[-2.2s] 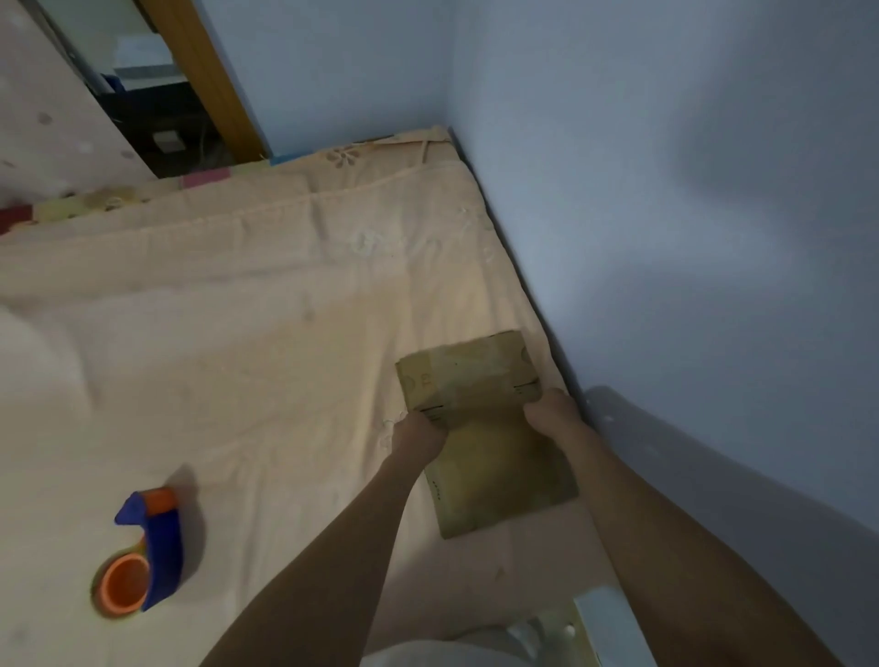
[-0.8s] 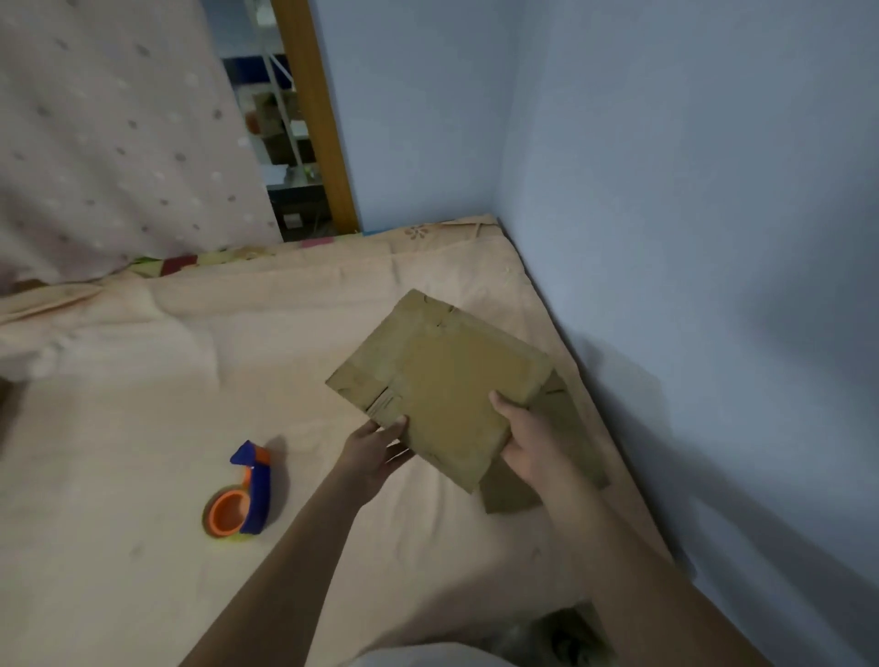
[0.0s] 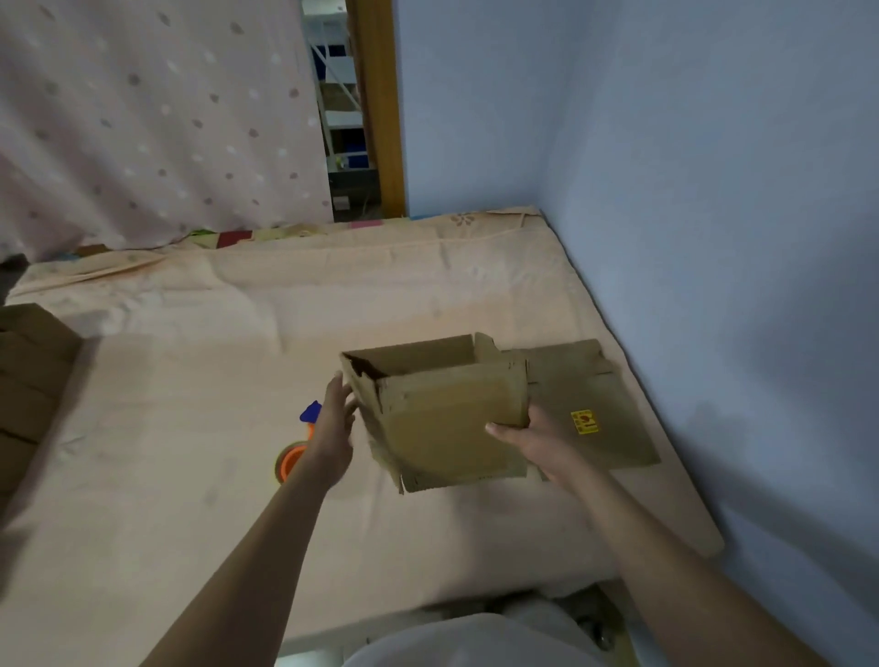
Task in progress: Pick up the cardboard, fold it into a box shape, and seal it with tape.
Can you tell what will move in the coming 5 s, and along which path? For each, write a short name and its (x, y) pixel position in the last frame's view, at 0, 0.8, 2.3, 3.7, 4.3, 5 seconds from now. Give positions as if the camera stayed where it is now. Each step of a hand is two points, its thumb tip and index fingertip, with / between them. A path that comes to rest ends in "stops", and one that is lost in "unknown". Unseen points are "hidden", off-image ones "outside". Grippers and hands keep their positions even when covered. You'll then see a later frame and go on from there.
plain brown cardboard box: (439, 415) (425, 440) (426, 438) (427, 413) (424, 358) (424, 438)
left hand: (346, 369)/(370, 378) (352, 411)/(384, 414) (374, 417)/(372, 401) (387, 408)/(374, 374) (381, 379)/(340, 338) (390, 478)/(375, 420)
right hand: (482, 423)/(496, 400) (488, 413)/(484, 411) (482, 384)/(481, 396) (487, 379)/(479, 402) (475, 383)/(471, 378) (445, 480)/(458, 457)

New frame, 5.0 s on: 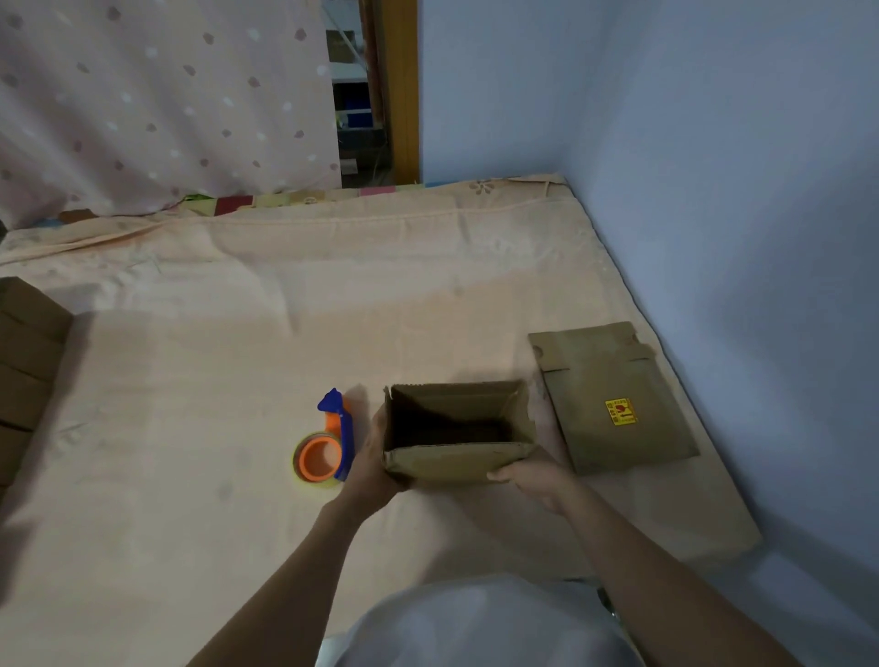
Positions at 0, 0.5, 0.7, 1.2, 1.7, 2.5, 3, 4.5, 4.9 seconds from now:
blue and orange tape dispenser: (327, 440) (327, 440) (327, 440) (327, 440) (327, 440) (327, 440) (327, 440) (328, 424) (392, 390)
left hand: (423, 477)/(404, 414) (390, 463)/(406, 448) (386, 415)/(400, 422) (409, 416)/(392, 409) (391, 429)/(394, 407) (382, 406)/(398, 421) (404, 423)/(394, 433) (325, 453)/(326, 440) (395, 416)/(371, 392)
right hand: (481, 479)/(491, 452) (521, 411)/(522, 401) (517, 422)/(520, 402) (515, 424)/(503, 418) (518, 424)/(505, 414) (506, 413)/(511, 411) (471, 464)/(498, 395) (426, 449)/(442, 403) (435, 446)/(439, 400)

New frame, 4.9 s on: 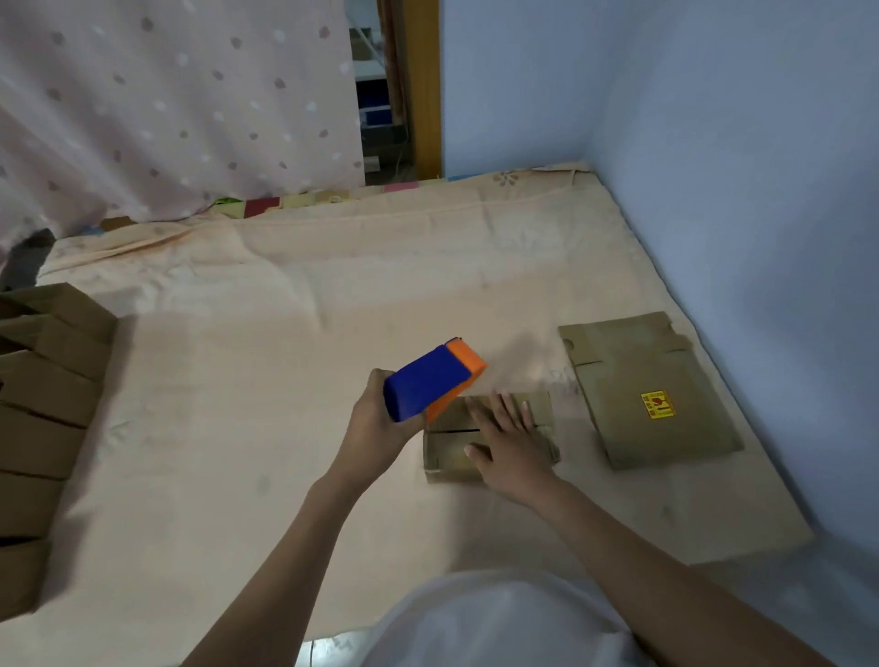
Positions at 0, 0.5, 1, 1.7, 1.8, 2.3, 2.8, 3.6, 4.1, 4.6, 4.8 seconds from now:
blue and orange tape dispenser: (430, 384) (467, 414) (467, 409) (470, 414) (472, 415) (467, 413) (461, 408) (468, 412) (473, 418) (481, 419) (484, 418)
left hand: (430, 410)/(406, 387) (455, 440)/(439, 414) (452, 442)/(438, 381) (447, 437)/(452, 404) (448, 441)/(455, 407) (439, 440)/(450, 408) (439, 435)/(440, 407) (440, 423)/(448, 399) (452, 440)/(458, 410) (463, 435)/(470, 413) (465, 434)/(473, 413)
right hand: (469, 440)/(471, 394) (497, 427)/(489, 442) (464, 402)/(470, 410) (503, 460)/(509, 412) (503, 459)/(508, 412) (504, 462)/(507, 417) (513, 444)/(511, 416) (513, 409)/(508, 408) (522, 419)/(521, 419) (538, 419)/(534, 423) (544, 421)/(540, 425)

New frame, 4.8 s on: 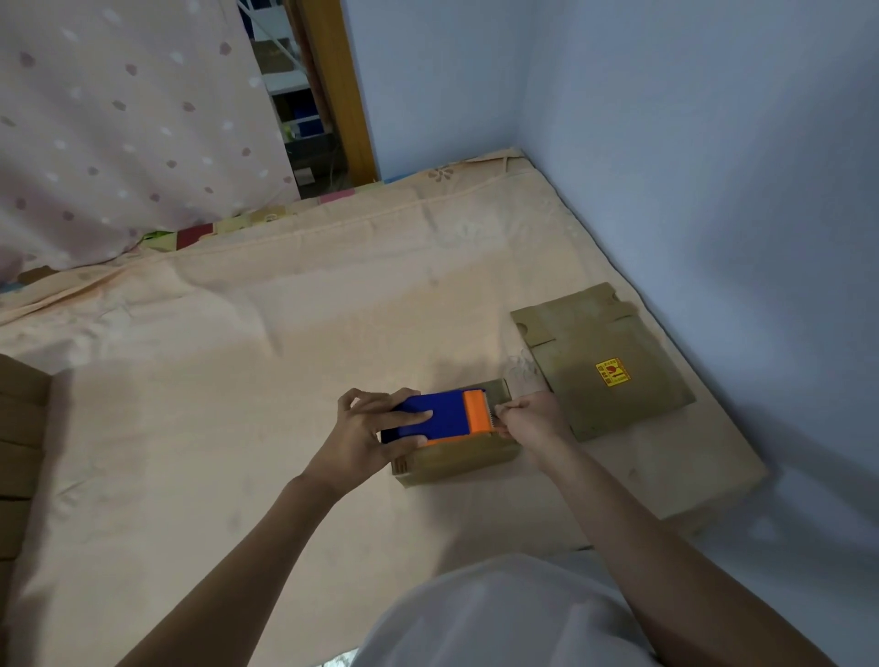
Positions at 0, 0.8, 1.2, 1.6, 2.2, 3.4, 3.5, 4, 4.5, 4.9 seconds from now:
blue and orange tape dispenser: (435, 417) (458, 414) (458, 411) (458, 412) (458, 411) (456, 409) (454, 409) (429, 408) stops
left hand: (423, 435)/(429, 412) (446, 434)/(452, 415) (449, 433)/(454, 409) (450, 431)/(454, 407) (448, 430)/(451, 405) (445, 417)/(452, 401) (441, 415)/(448, 401) (417, 417)/(423, 401) (426, 440)/(427, 411) (420, 434)/(426, 409)
right hand: (503, 407)/(499, 412) (532, 400)/(530, 411) (520, 407)/(521, 407) (509, 403)/(510, 417) (507, 404)/(509, 419) (507, 407)/(513, 413) (504, 405)/(514, 412) (507, 404)/(515, 412) (509, 407)/(518, 417) (514, 409)/(521, 418)

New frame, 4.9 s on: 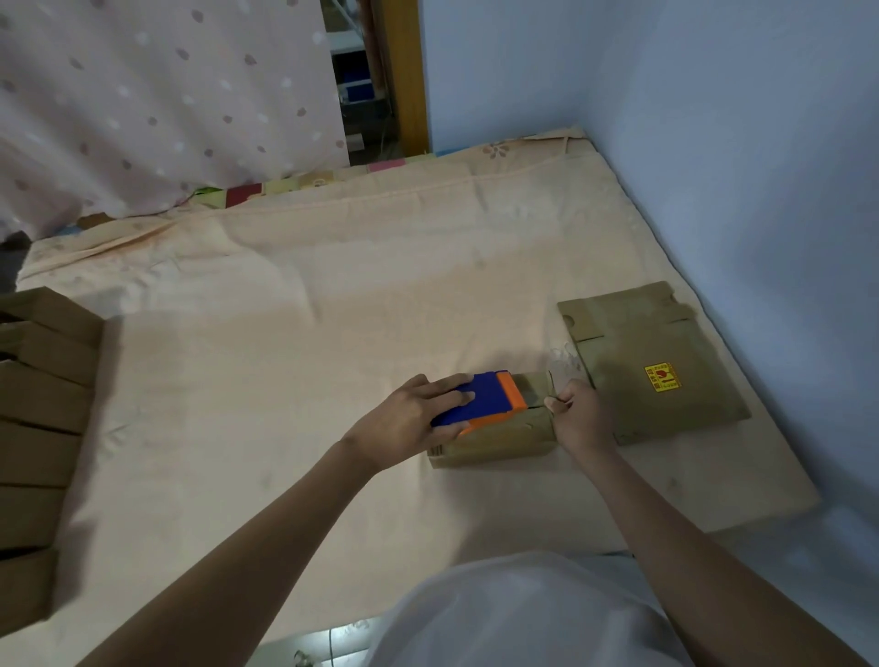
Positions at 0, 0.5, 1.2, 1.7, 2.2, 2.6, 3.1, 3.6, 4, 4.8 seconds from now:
blue and orange tape dispenser: (474, 400) (466, 398) (427, 391) (412, 403) (390, 410) (395, 408) (391, 409) (392, 411) (372, 413) (363, 414)
left hand: (463, 420)/(469, 395) (451, 419)/(459, 392) (408, 413)/(420, 385) (389, 425)/(403, 400) (365, 428)/(384, 406) (371, 426)/(390, 405) (367, 431)/(384, 407) (367, 434)/(385, 411) (343, 435)/(364, 409) (331, 439)/(354, 414)
right hand: (557, 404)/(563, 415) (550, 397)/(558, 407) (548, 399)/(559, 409) (549, 398)/(560, 409) (549, 400)/(560, 407) (477, 449)/(476, 415) (482, 438)/(513, 382) (464, 457)/(479, 379) (471, 453)/(481, 381) (473, 456)/(479, 380)

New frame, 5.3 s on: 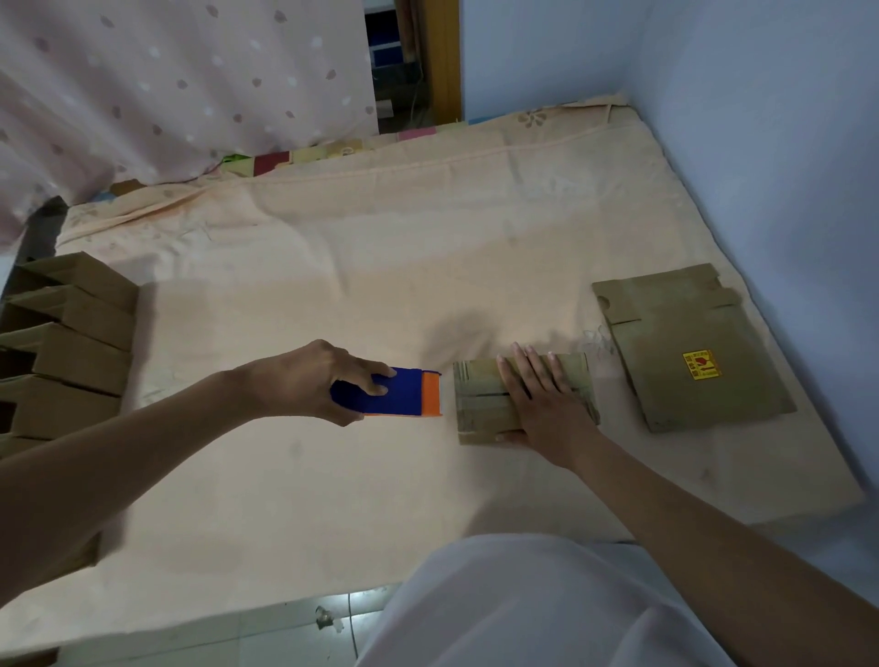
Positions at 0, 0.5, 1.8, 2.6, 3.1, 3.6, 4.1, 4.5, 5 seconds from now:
plain brown cardboard box: (525, 399) (525, 398) (525, 401) (523, 398) (522, 399) (522, 400) (524, 399) (526, 402) (524, 372)
blue and orange tape dispenser: (387, 392) (359, 401) (393, 416) stops
left hand: (356, 414)/(381, 392) (375, 407)/(371, 399) (447, 396)/(461, 407) (495, 379)/(459, 389) (482, 375)/(457, 398) (485, 395)/(462, 406) (468, 394)/(468, 402) (475, 400)/(486, 425) (478, 347)/(482, 344)
right hand: (499, 438)/(510, 361) (495, 435)/(507, 364) (597, 394)/(585, 407) (546, 371)/(584, 374) (561, 368)/(580, 380) (559, 394)/(587, 400) (581, 390)/(602, 407) (508, 333)/(518, 346) (568, 319)/(555, 346)

